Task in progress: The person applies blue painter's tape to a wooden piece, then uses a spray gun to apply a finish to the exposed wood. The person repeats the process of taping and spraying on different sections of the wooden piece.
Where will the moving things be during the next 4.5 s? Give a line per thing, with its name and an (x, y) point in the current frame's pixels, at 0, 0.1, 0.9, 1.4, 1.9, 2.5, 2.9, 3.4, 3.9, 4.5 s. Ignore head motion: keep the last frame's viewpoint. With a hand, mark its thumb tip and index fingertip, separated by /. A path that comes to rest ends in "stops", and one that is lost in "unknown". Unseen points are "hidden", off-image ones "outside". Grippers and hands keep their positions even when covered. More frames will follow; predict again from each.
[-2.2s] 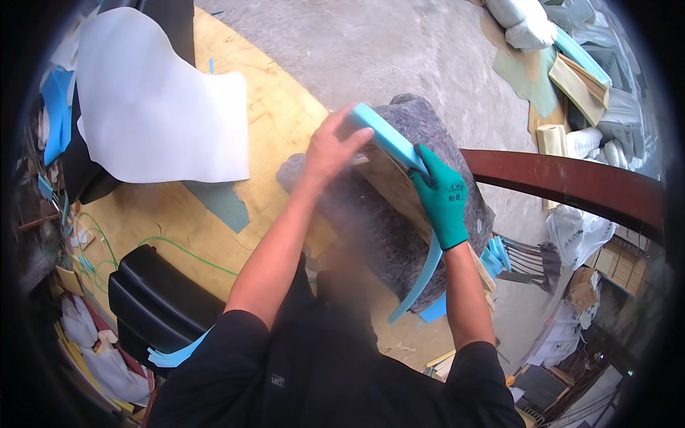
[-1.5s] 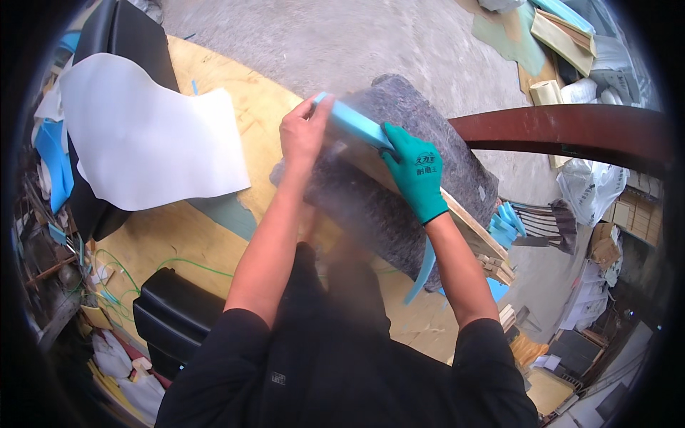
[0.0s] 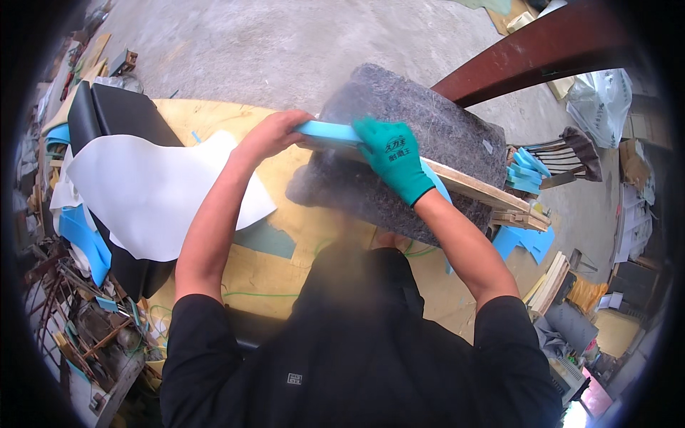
notched wooden board: (428, 173) (430, 174) (428, 172) (433, 172) (422, 166) (415, 171) (417, 171) (419, 172) (420, 171) (447, 180)
long blue foam strip: (355, 135) (355, 136) (357, 142) (377, 146) (412, 161) (426, 156) (428, 159) (430, 158) (428, 160) (448, 167)
left hand: (305, 137)/(314, 122) (302, 139)/(314, 125) (302, 145)/(312, 128) (340, 148)/(348, 129) (340, 146)/(346, 129) (360, 149)/(367, 130) (383, 158)/(389, 136) (391, 157)/(395, 139) (407, 165)/(411, 148) (432, 172)/(436, 150)
right hand: (362, 144)/(355, 122) (362, 147)/(355, 127) (362, 153)/(355, 133) (371, 154)/(378, 120) (439, 195)/(453, 176) (458, 176)/(460, 158) (451, 176)/(450, 157) (448, 173)/(446, 155) (442, 174)/(444, 154) (479, 210)/(491, 197)

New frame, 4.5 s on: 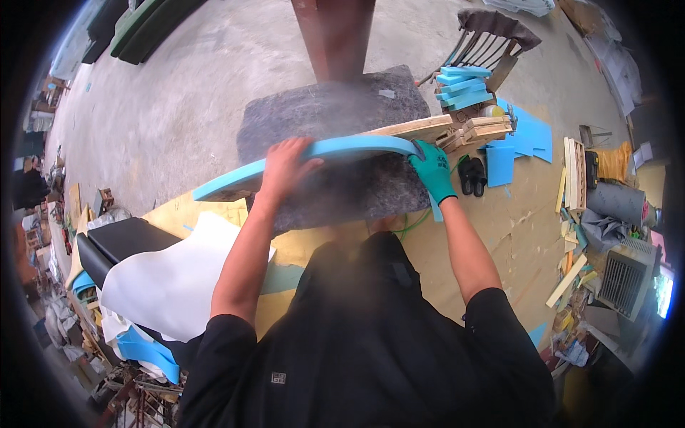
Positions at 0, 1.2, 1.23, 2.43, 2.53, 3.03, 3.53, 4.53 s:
notched wooden board: (337, 157) (365, 148) (366, 148) (397, 143) (397, 143) (399, 143) (399, 142) (391, 144)
long blue foam strip: (340, 143) (371, 131) (372, 131) (403, 128) (403, 127) (404, 128) (404, 128) (398, 129)
left hand: (317, 161)/(310, 141) (338, 151)/(332, 136) (338, 151)/(332, 136) (397, 141)/(391, 125) (397, 141)/(391, 125) (401, 142)/(395, 128) (400, 140)/(393, 125) (379, 149)/(381, 120)
right hand: (409, 157)/(416, 137) (417, 128)/(409, 113) (416, 128)/(409, 113) (446, 127)/(440, 110) (444, 126)/(438, 111) (441, 126)/(435, 114) (440, 127)/(434, 116) (421, 126)/(414, 121)

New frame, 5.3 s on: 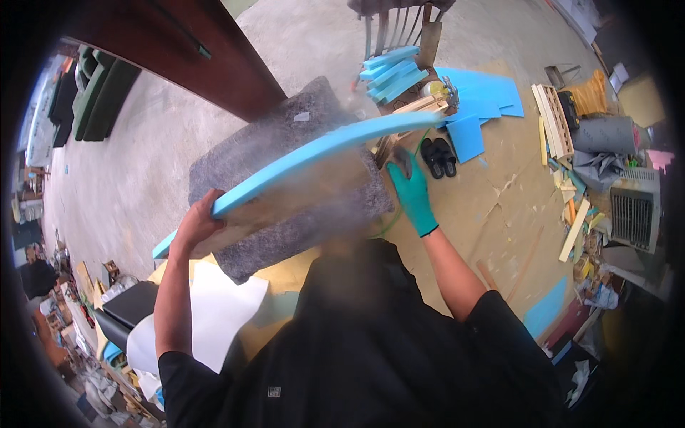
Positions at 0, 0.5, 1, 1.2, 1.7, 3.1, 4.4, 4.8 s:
notched wooden board: (294, 198) (278, 233) (273, 222) (268, 222) (271, 216) (245, 235) (276, 229) (277, 244)
long blue foam strip: (305, 153) (305, 191) (292, 174) (282, 178) (268, 185) (251, 194) (290, 185) (286, 188)
left hand: (223, 222)/(224, 196) (224, 240)/(232, 216) (236, 216)/(230, 185) (265, 212)/(258, 181) (309, 171)/(304, 158) (232, 202)/(230, 199) (191, 206)/(189, 198) (252, 276)/(252, 275)
right hand: (389, 162)/(395, 144) (350, 211)/(350, 201) (356, 201)/(369, 190) (353, 216)/(367, 206) (341, 211)/(353, 201) (359, 201)/(371, 189) (354, 205)/(374, 199) (353, 335)/(353, 332)

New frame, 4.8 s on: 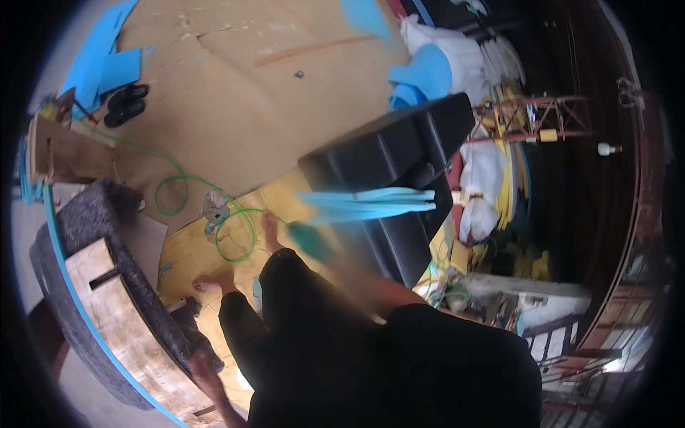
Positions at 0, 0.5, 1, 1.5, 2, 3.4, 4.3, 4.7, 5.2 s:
notched wooden board: (134, 337) (134, 337) (134, 337) (111, 342) (108, 338) (110, 339) (115, 346) stops
long blue foam strip: (91, 326) (91, 326) (91, 326) (82, 320) (86, 301) (81, 298) (81, 318) (81, 325) (83, 326)
large knife with wooden handle: hidden hidden hidden hidden hidden hidden (85, 127) (95, 202) (103, 205)
left hand: (200, 358)/(201, 356) (219, 353)/(218, 347) (186, 297)/(188, 300) (90, 270)/(69, 282) (106, 283)/(84, 291) (102, 275)/(82, 283) (94, 267)/(76, 277) stops
right hand: (279, 238)/(278, 235) (357, 216)/(355, 218) (291, 164)/(287, 166) (174, 85)/(172, 90) unknown

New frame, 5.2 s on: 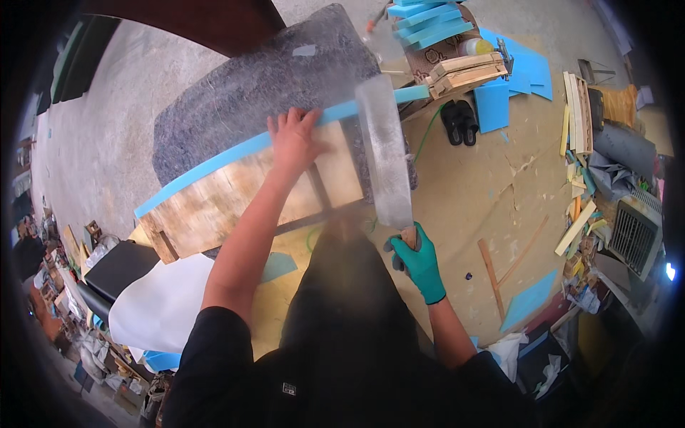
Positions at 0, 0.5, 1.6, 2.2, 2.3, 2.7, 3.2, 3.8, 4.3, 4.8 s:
notched wooden board: (248, 190) (259, 191) (262, 191) (258, 191) (258, 190) (267, 189) (267, 189) (248, 188) (252, 193) (250, 196)
long blue foam strip: (264, 140) (273, 137) (274, 139) (269, 141) (247, 151) (245, 156) (245, 156) (229, 155) (235, 154) (228, 156)
large knife with wooden handle: (387, 158) (350, 126) (348, 117) (340, 111) (344, 129) (357, 162) (398, 170) (321, 78) (295, 74) (299, 73)
left hand: (329, 150)/(318, 110) (329, 112)/(327, 103) (333, 110)/(331, 106) (332, 110)/(329, 107) (331, 110)/(326, 107) (320, 84)/(317, 82) (281, 109)/(279, 100) (262, 213)/(263, 207) (200, 242)/(197, 242) (187, 245)/(196, 241)
right hand: (396, 236)/(396, 223) (360, 196)/(372, 179) (359, 183)/(367, 165) (356, 179)/(369, 161) (357, 192)/(371, 173) (371, 232)/(381, 213) (401, 258)/(414, 235) (387, 119)/(369, 95) (362, 106)/(363, 77) (341, 183)/(373, 158)

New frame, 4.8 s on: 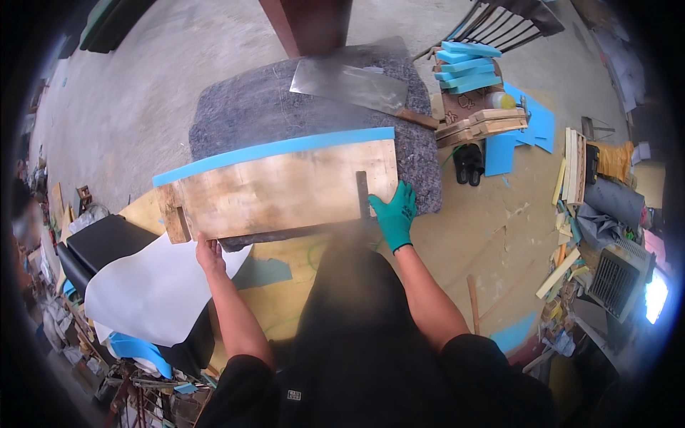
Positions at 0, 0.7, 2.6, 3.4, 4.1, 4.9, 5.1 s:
notched wooden board: (284, 193) (293, 225) (307, 192) (327, 185) (300, 166) (287, 154) (291, 151)
long blue foam strip: (273, 149) (294, 190) (315, 175) hidden hidden hidden hidden
spray gun with yellow cup: (505, 102) (505, 102) (518, 111) (502, 238) (423, 223) stops
left hand: (196, 231)/(204, 230) (158, 233)/(166, 249) (230, 204)/(218, 173) (230, 210)/(225, 186) (229, 201)/(218, 186) (174, 224)/(148, 213) (168, 227)/(147, 218)
right hand: (372, 198)/(403, 181) (444, 207)/(440, 198) (510, 115)/(513, 115) (489, 252)/(490, 240) (404, 222)/(415, 207) (391, 233)/(415, 201) (394, 234)/(425, 203)

